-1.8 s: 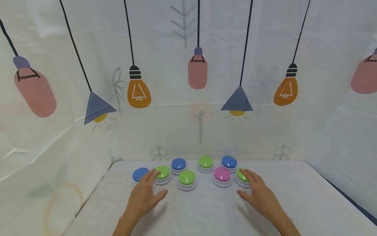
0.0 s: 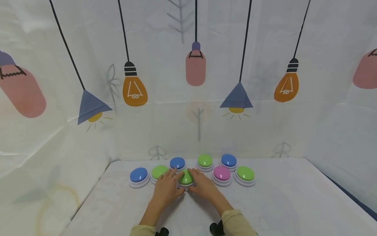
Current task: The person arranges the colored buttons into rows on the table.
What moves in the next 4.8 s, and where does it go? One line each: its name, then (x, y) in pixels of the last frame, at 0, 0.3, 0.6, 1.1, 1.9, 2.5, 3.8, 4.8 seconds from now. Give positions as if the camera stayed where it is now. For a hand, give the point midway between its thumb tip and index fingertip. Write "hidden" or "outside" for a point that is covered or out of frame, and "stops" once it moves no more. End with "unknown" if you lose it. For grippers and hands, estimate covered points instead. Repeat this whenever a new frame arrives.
green button with white base: (186, 179) (186, 179) (186, 179) (187, 180) (184, 181) (172, 189) (161, 201) (163, 200)
left hand: (183, 183) (182, 183) (182, 183) (183, 183) (180, 186) (168, 195) (156, 206) (163, 202)
right hand: (188, 182) (188, 182) (188, 182) (188, 182) (185, 184) (173, 193) (163, 204) (169, 203)

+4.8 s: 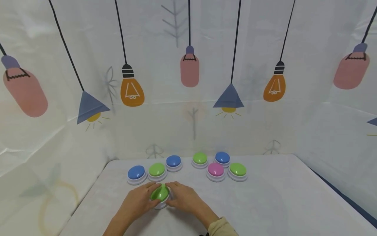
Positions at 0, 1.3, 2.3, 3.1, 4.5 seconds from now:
left hand: (160, 196) (200, 178) (214, 174) (213, 172) (214, 171)
right hand: (165, 197) (207, 175) (216, 172) stops

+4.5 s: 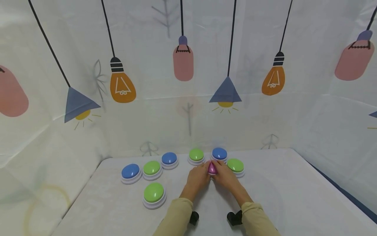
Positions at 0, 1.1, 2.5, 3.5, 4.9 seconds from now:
pink button with white base: (212, 168) (205, 173) (188, 187) (184, 192) (184, 191)
left hand: (211, 170) (203, 175) (185, 190) (181, 196) (197, 187)
right hand: (213, 170) (206, 175) (187, 192) (184, 196) (201, 188)

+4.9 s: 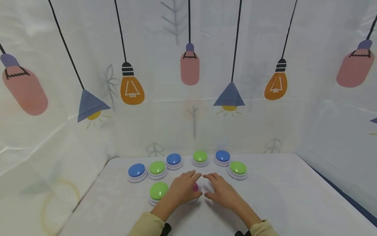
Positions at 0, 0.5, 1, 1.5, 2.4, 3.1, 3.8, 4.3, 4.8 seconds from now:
left hand: (201, 186) (214, 180) (228, 176) (233, 174) (238, 173) (237, 173) (236, 174) (234, 174) (233, 178)
right hand: (205, 188) (224, 178) (237, 174) (239, 172) (242, 172) (242, 172) (241, 174) (239, 175) (237, 177)

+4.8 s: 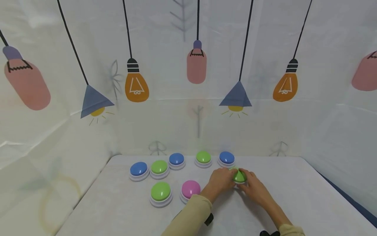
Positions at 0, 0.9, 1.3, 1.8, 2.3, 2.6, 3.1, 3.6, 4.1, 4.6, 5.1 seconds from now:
green button with white base: (239, 176) (235, 184) (231, 189) (227, 194) stops
left hand: (237, 181) (234, 190) (230, 194) (225, 201) (225, 201) (225, 201) (224, 201) (226, 200) (226, 200) (225, 199) (221, 199)
right hand: (241, 180) (237, 189) (233, 194) (228, 201) (228, 202) (228, 201) (227, 200) (228, 199) (227, 198) (227, 198) (223, 193)

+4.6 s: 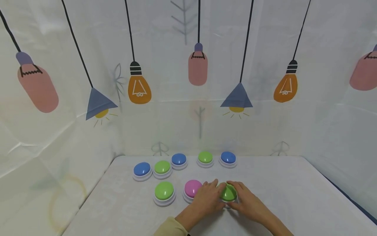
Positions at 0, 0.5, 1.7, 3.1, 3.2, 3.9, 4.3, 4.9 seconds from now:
left hand: (227, 198) (223, 198) (184, 172) (164, 169) stops
right hand: (229, 197) (225, 192) (197, 174) (169, 168) (166, 169) (162, 172) (164, 173) (166, 172)

